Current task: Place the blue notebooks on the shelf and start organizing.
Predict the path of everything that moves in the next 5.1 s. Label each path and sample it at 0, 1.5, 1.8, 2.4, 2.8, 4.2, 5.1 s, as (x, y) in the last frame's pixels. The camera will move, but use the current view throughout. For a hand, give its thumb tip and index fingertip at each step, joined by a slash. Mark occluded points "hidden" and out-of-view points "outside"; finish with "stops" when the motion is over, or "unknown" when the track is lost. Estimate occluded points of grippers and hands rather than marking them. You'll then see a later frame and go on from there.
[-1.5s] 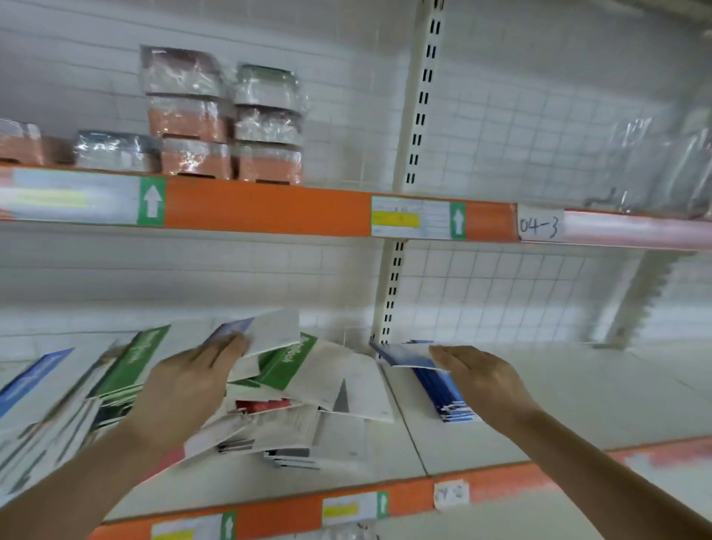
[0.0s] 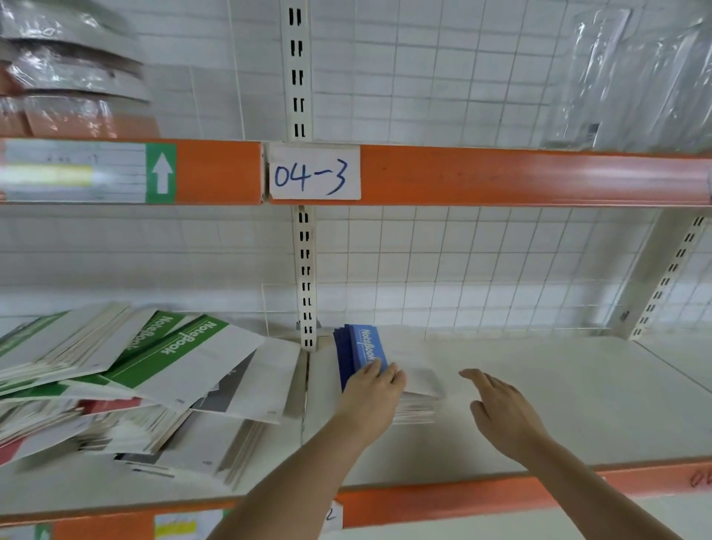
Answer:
blue and white notebook: (392, 359) hidden hidden hidden (75, 343) hidden hidden
blue and white notebook: outside outside outside outside outside (247, 344) (480, 361)
blue and white notebook: hidden hidden hidden outside outside (52, 317) (379, 357)
left hand: (374, 421)/(387, 387) outside outside outside outside outside/(22, 329) (367, 420)/(374, 376)
right hand: (477, 397)/(460, 367) outside outside outside outside (287, 372)/(251, 352) (561, 392)/(530, 373)

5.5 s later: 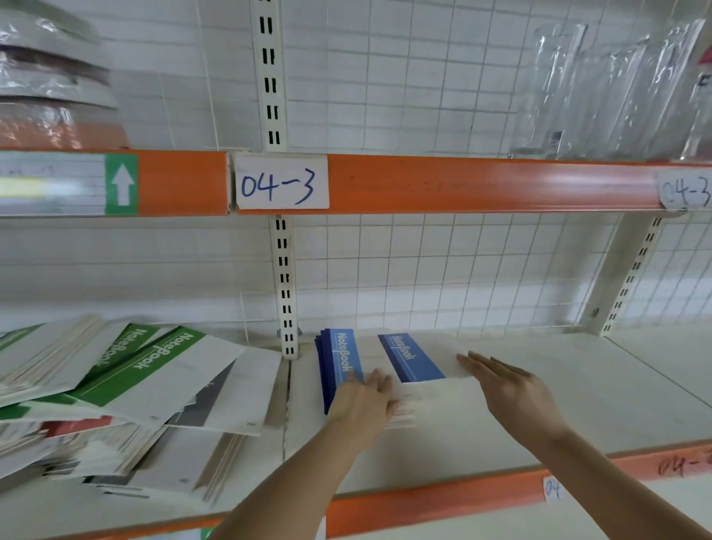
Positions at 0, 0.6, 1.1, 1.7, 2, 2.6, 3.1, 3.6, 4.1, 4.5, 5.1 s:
blue and white notebook: (428, 356) (366, 356) stops
blue and white notebook: hidden hidden outside outside outside outside outside outside outside outside (125, 359)
blue and white notebook: hidden hidden hidden hidden hidden hidden hidden outside outside outside (59, 330)
left hand: (392, 397)/(387, 363) (312, 403)/(292, 424) (241, 404)/(216, 425) outside outside outside outside outside outside outside outside
right hand: (492, 379)/(464, 358) (423, 413)/(395, 384) (382, 377)/(370, 360) (100, 383)/(102, 352) outside outside outside outside outside outside (147, 380)/(126, 356)

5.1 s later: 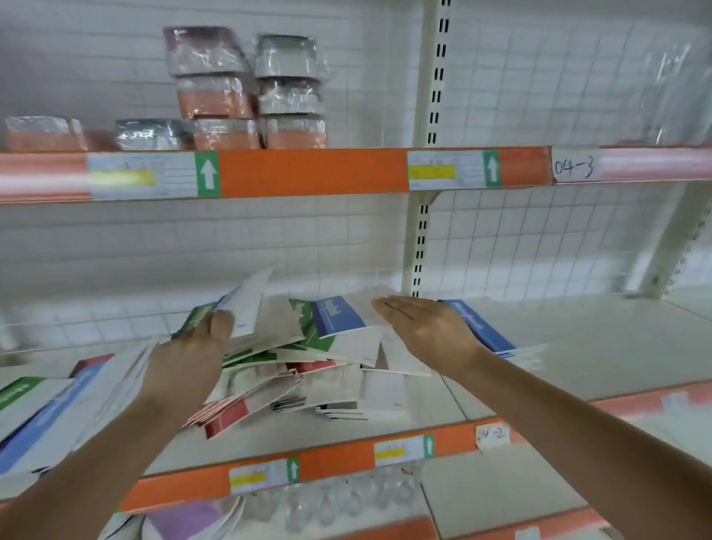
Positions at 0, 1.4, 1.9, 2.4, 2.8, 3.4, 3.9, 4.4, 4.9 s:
blue and white notebook: (350, 312) (499, 329) hidden hidden hidden hidden hidden hidden hidden
blue and white notebook: (243, 303) (442, 321) (465, 324) (467, 313) stops
blue and white notebook: (69, 412) (69, 412) (69, 412) (69, 412) (69, 412) (69, 412) (69, 412) (69, 402) (72, 394)
left hand: (180, 364)/(207, 331) (475, 340)/(475, 326) (514, 338)/(506, 326) (504, 336)/(487, 337) (397, 350)/(382, 354) (154, 405)/(145, 405) (38, 445)/(47, 414) (52, 465)/(68, 412) (15, 444)/(32, 428)
right hand: (408, 316)/(380, 303) (530, 336)/(511, 333) (557, 324)/(536, 313) (544, 325)/(521, 313) (483, 331)/(465, 318) (279, 338)/(261, 314) (124, 395)/(118, 365) (91, 442)/(102, 413) (77, 451)/(105, 410)

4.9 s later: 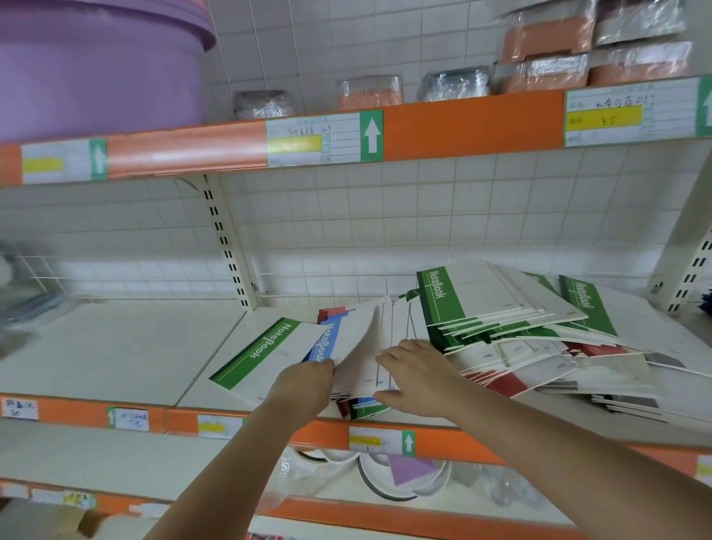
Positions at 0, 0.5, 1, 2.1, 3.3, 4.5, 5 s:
blue and white notebook: (345, 340) (329, 305) (334, 294) (533, 285) outside outside outside
blue and white notebook: hidden (345, 353) (352, 357) (706, 308) outside hidden hidden
left hand: (322, 374)/(325, 364) (295, 343)/(296, 325) (315, 333)/(308, 314) (533, 356)/(549, 329) outside outside outside
right hand: (375, 391)/(378, 358) (354, 396)/(353, 375) (383, 393)/(379, 388) outside outside outside outside

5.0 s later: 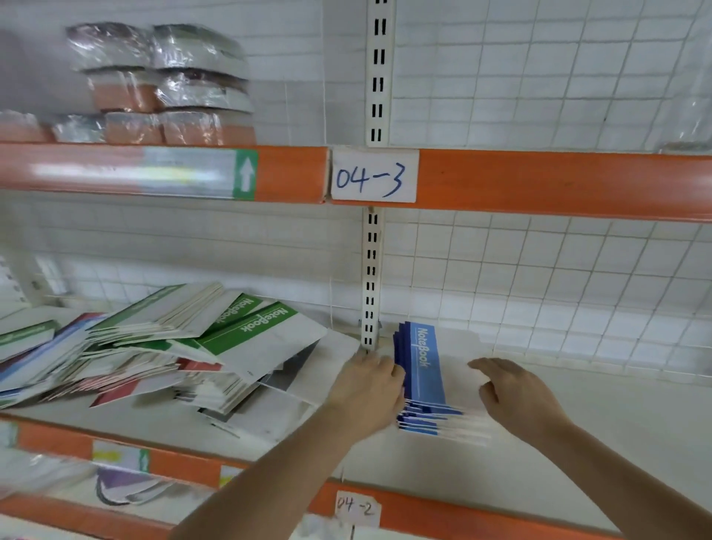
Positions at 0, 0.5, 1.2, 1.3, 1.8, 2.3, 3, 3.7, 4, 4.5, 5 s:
blue and white notebook: (47, 356) (47, 356) (47, 356) (47, 356) (38, 343) (8, 304) outside (88, 279) (169, 290) (339, 317) (430, 349)
blue and white notebook: hidden hidden hidden hidden hidden (110, 351) (88, 355) (200, 320) (261, 336) (422, 363) (539, 387)
left hand: (403, 388)/(388, 372) (223, 358)/(228, 342) outside/(26, 354) outside/(28, 353) outside/(32, 357) outside outside (1, 325)/(35, 290) (82, 325)/(123, 298) (291, 324)/(314, 329) (393, 401)/(407, 364)
right hand: (488, 381)/(470, 359) (365, 371)/(345, 341) (103, 352)/(94, 329) (79, 346)/(81, 333) (50, 361)/(62, 358) (23, 390)/(46, 355) (33, 375)/(9, 356) (135, 329)/(127, 321) (209, 340)/(205, 335) (446, 375)/(423, 367) (617, 401)/(569, 389)

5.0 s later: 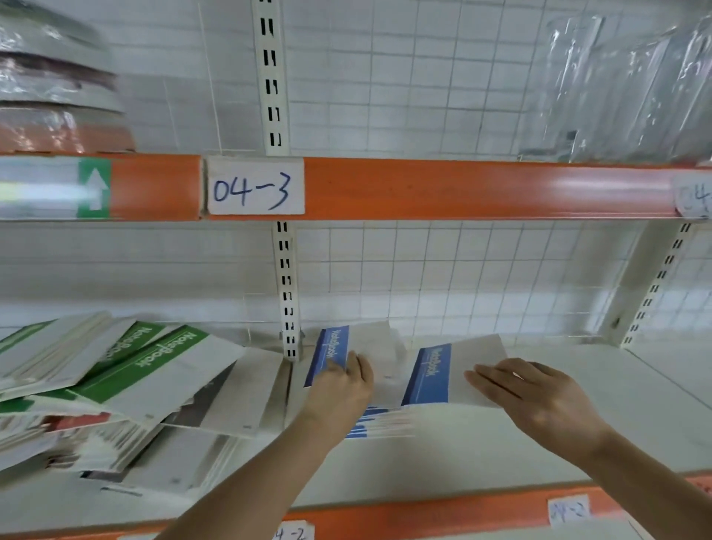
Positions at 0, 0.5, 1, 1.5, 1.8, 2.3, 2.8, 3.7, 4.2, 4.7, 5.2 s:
blue and white notebook: (354, 353) (379, 374) hidden hidden hidden hidden hidden hidden hidden hidden hidden
blue and white notebook: (454, 371) (400, 339) (368, 355) stops
blue and white notebook: outside outside outside outside outside outside outside outside outside (33, 347) (272, 346)
blue and white notebook: hidden hidden hidden hidden hidden hidden hidden outside outside (151, 382) (392, 353)
left hand: (321, 413)/(333, 372) (378, 392)/(354, 390) (265, 388)/(235, 415) (138, 406)/(102, 438) outside outside outside outside outside outside (207, 395)/(232, 360)
right hand: (511, 375)/(475, 371) (445, 345)/(422, 336) (381, 404)/(387, 389) (344, 401)/(354, 383) (167, 393)/(199, 378) outside outside outside outside (208, 400)/(184, 377) (444, 371)/(423, 352)

